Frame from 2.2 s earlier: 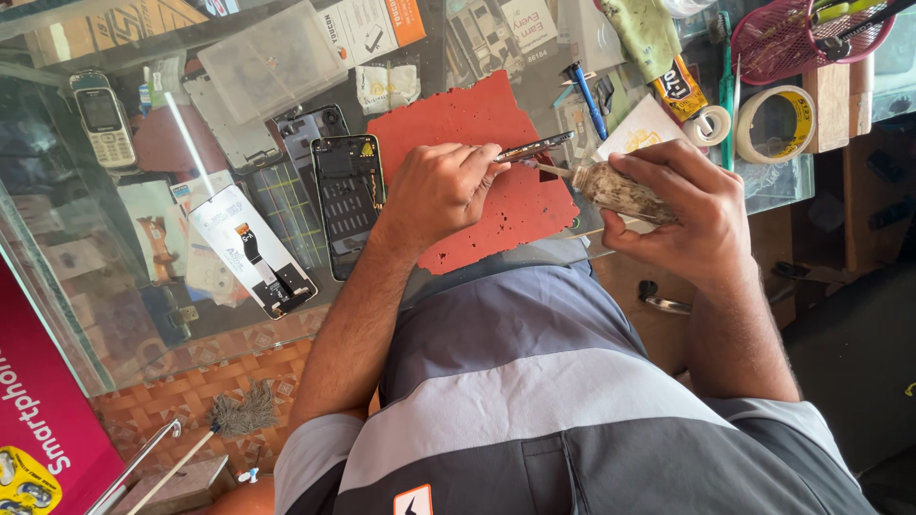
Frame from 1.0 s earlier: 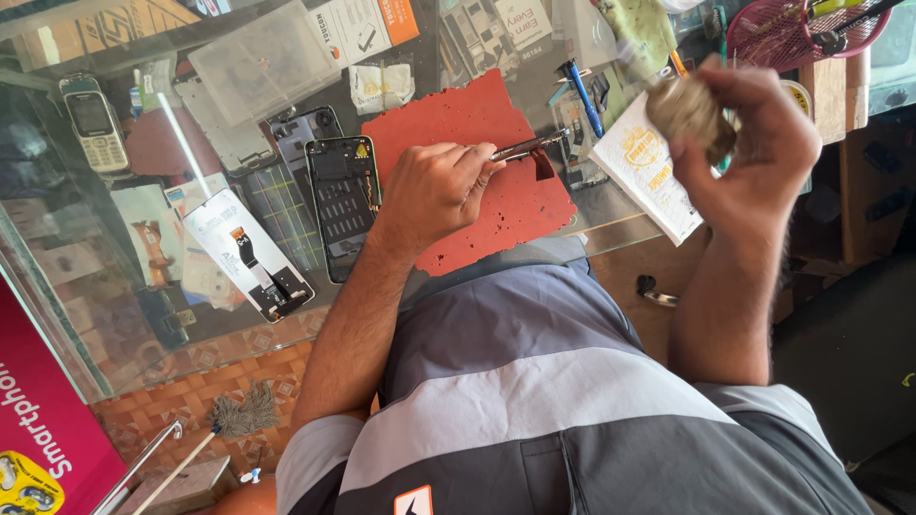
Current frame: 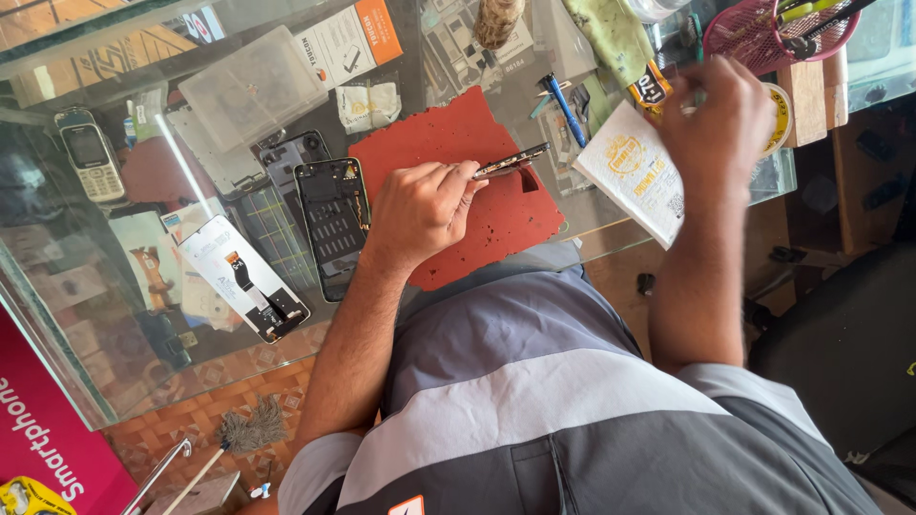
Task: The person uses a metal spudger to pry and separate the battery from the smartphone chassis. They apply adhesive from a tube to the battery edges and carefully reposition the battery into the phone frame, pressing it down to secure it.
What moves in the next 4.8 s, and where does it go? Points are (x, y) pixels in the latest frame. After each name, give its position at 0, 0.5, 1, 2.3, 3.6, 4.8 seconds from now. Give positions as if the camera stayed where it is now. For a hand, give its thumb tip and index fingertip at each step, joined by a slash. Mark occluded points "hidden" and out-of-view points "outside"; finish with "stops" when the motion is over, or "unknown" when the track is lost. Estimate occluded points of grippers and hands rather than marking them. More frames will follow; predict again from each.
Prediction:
smartphone chassis with silver battery bay: (497, 166) (498, 168) (498, 171) (497, 178) (494, 182) (488, 195)
thin metal spudger: hidden hidden (682, 114) (562, 175) hidden (544, 242)
left hand: (479, 182)/(470, 168) (478, 184)/(469, 173) (478, 188)/(471, 171) (465, 200)/(470, 172) (470, 198)/(469, 177) (483, 206)/(478, 178)
right hand: (687, 83)/(684, 84) (720, 101)/(723, 98) (701, 98)/(730, 65) (569, 168)/(576, 164) (548, 178)/(553, 179) (501, 222)/(499, 208)

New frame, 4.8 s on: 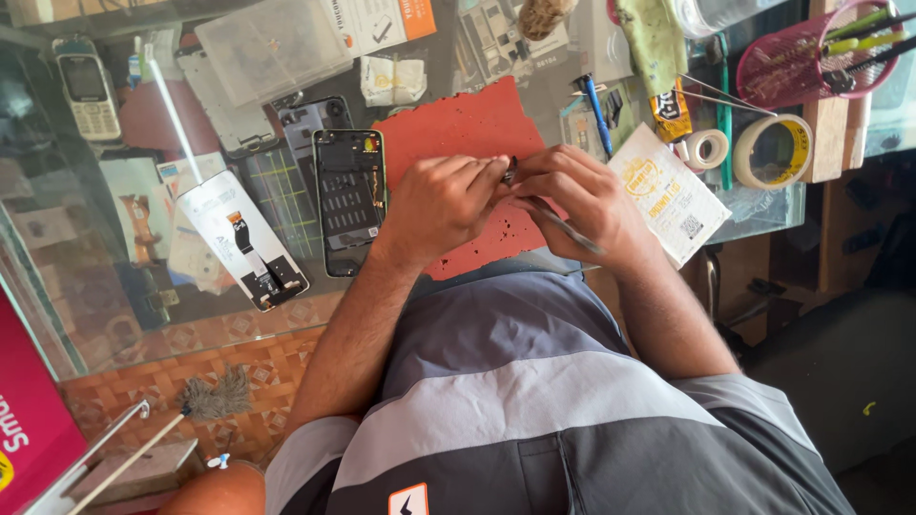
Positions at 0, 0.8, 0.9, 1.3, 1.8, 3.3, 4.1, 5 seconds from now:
small grimy squeeze bottle with nozzle: (542, 16) (542, 16) (542, 16) (542, 16) (542, 16) (542, 16) (582, 26) (556, 228)
smartphone chassis with silver battery bay: (510, 175) (482, 178) (482, 180) (482, 182) (485, 182) (463, 111) (482, 129) (488, 114)
thin metal spudger: (564, 227) (596, 209) (592, 214) (570, 193) (562, 162) (454, 159) (484, 203) (437, 192)
left hand: (501, 186)/(500, 157) (458, 177)/(456, 185) (459, 177)/(457, 185) (462, 179)/(458, 190) (464, 179)/(459, 189) (451, 138)/(443, 126) (486, 173)/(467, 147) (477, 160)/(467, 129)
right hand: (521, 204)/(523, 188) (523, 182)/(531, 192) (520, 183)/(531, 193) (525, 188)/(522, 185) (519, 176)/(529, 173) (644, 59)/(622, 51) (546, 47)/outside (538, 240)/(561, 195)

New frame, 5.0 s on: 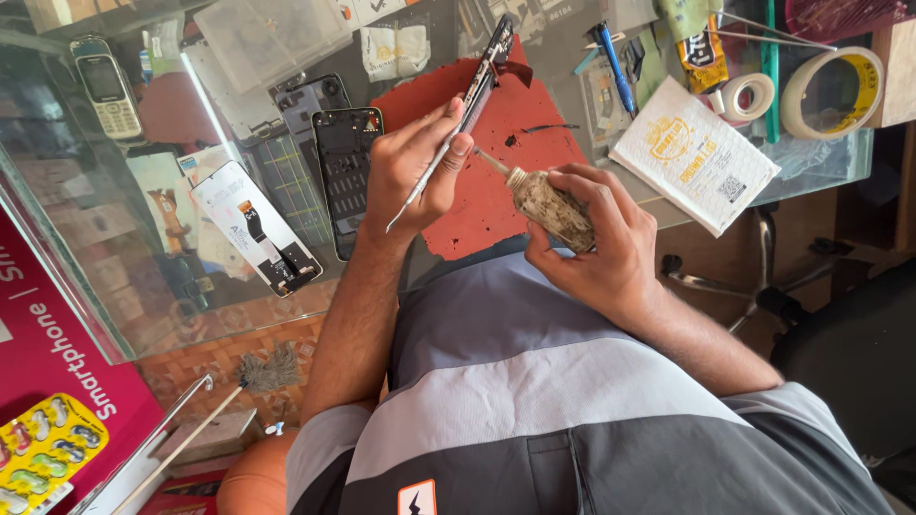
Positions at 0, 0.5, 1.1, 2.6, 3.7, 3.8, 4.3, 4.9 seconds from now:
small grimy squeeze bottle with nozzle: (552, 209) (549, 200) (532, 213) (536, 206) (673, 23) outside outside outside
thin metal spudger: (428, 172) (415, 169) (413, 166) (404, 159) (415, 159) (414, 159) (421, 163) (479, 146)
right hand: (534, 222)/(556, 173) (535, 214)/(551, 161) (520, 227)/(535, 172) (526, 217)/(541, 166) (659, 41)/outside (639, 18)/outside outside (476, 152)/(474, 140)

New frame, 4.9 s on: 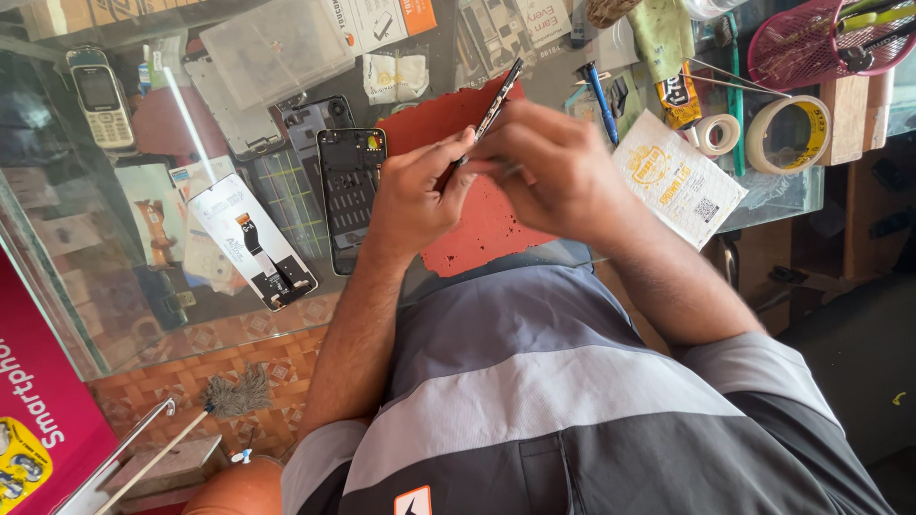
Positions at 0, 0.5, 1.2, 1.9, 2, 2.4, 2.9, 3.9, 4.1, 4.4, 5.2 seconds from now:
smartphone chassis with silver battery bay: (487, 117) (498, 128) (496, 140) (499, 159) (499, 161) (490, 162) (492, 163) (503, 127) (487, 132) (496, 134) (494, 132)
thin metal spudger: (487, 162) (564, 119) (544, 90) (589, 174) (597, 173) (593, 174) (582, 154) (602, 191) (592, 200) (602, 184) (590, 189)
left hand: (466, 167)/(468, 137) (474, 168)/(481, 141) (479, 173)/(481, 137) (456, 158)/(459, 143) (438, 158)/(450, 150) (443, 141)/(450, 174) (460, 133)/(451, 171) (498, 149)/(410, 89) (512, 149)/(423, 68) (513, 153)/(458, 85) (496, 155)/(456, 109)
right hand: (483, 167)/(483, 155) (533, 124)/(541, 129) (515, 100)/(524, 108) (520, 168)/(533, 166) (524, 168)/(540, 168) (521, 166)/(541, 168) (526, 160)/(533, 159) (544, 160)/(563, 164) (534, 171)/(556, 173) (544, 161)/(563, 164) (527, 168)/(541, 167)

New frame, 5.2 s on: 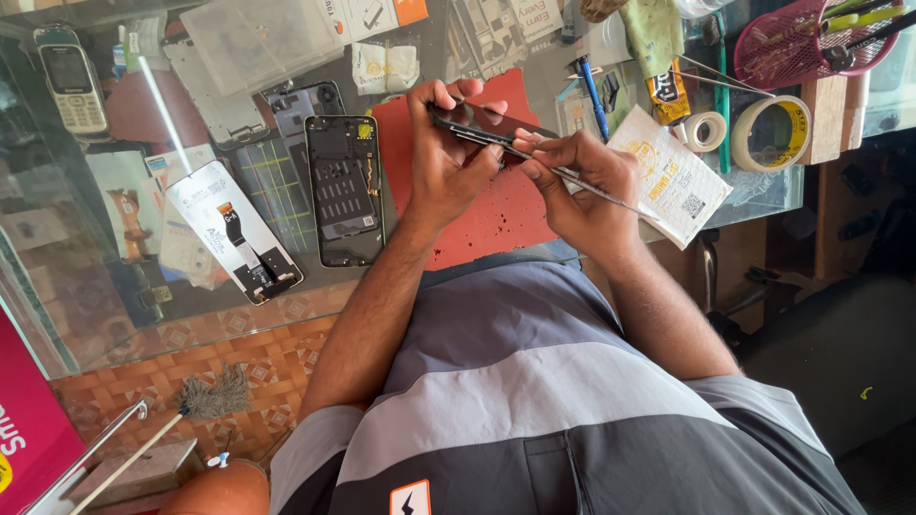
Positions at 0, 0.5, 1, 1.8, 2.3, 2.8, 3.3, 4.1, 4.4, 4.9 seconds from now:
smartphone chassis with silver battery bay: (492, 127) (493, 128) (492, 128) (493, 126) (504, 129) (498, 117) (502, 109) (518, 88) (525, 78) (528, 84)
thin metal spudger: (587, 186) (576, 202) (582, 174) (594, 173) (620, 118) (574, 130) (579, 126) (597, 51) (610, 56) (623, 57)
flat gray phone battery: (481, 139) (483, 140) (483, 143) (486, 144) (486, 145) (485, 138) (482, 137) (479, 140) (478, 141) (496, 164)
left hand: (492, 150)/(453, 103) (482, 142)/(447, 100) (478, 138)/(445, 100) (478, 135)/(446, 94) (480, 118)/(446, 88) (475, 120)/(445, 74) (471, 123)/(441, 65) (461, 88)/(423, 56) (477, 160)/(450, 94) (516, 224)/(491, 137)
right hand: (526, 164)/(540, 163) (532, 167)/(548, 174) (532, 155)/(547, 157) (539, 155)/(552, 154) (589, 99)/(590, 93) (551, 138)/(544, 124) (553, 127)/(552, 113) (564, 49)/(559, 44) (567, 46)/(563, 39) (581, 42)/(580, 35)

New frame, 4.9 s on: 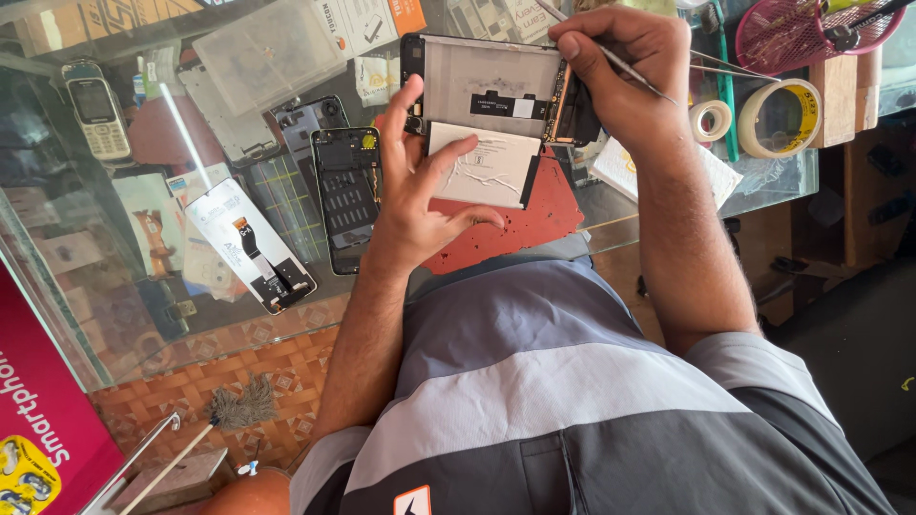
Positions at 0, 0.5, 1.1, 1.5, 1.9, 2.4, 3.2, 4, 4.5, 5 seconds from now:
smartphone chassis with silver battery bay: (487, 89) (495, 115) (491, 162) (481, 155) stops
thin metal spudger: (604, 51) (597, 61) (520, 73) (531, 138) (544, 162) (588, 164) (592, 175) (592, 172) (594, 174) (571, 192)
flat gray phone battery: (482, 166) (470, 185) (412, 175) (466, 185) (487, 202) (510, 239) (505, 249) (505, 245) (509, 248) (486, 218)
left hand: (507, 224)/(475, 140) (451, 203)/(450, 177) (414, 187)/(413, 164) (461, 194)/(454, 169) (482, 210)/(489, 205) (482, 234)/(493, 213) (496, 255)/(494, 246) (489, 254)/(485, 238) (493, 259)/(493, 233) (472, 211)/(489, 205)
right hand: (560, 40)/(559, 33) (550, 57)/(548, 50) (494, 84)/(492, 77) (506, 171)/(517, 157) (517, 184)/(537, 187) (559, 212)/(565, 192) (571, 233)/(568, 210) (564, 233)/(570, 203) (570, 220)/(576, 204) (531, 205)/(530, 181)

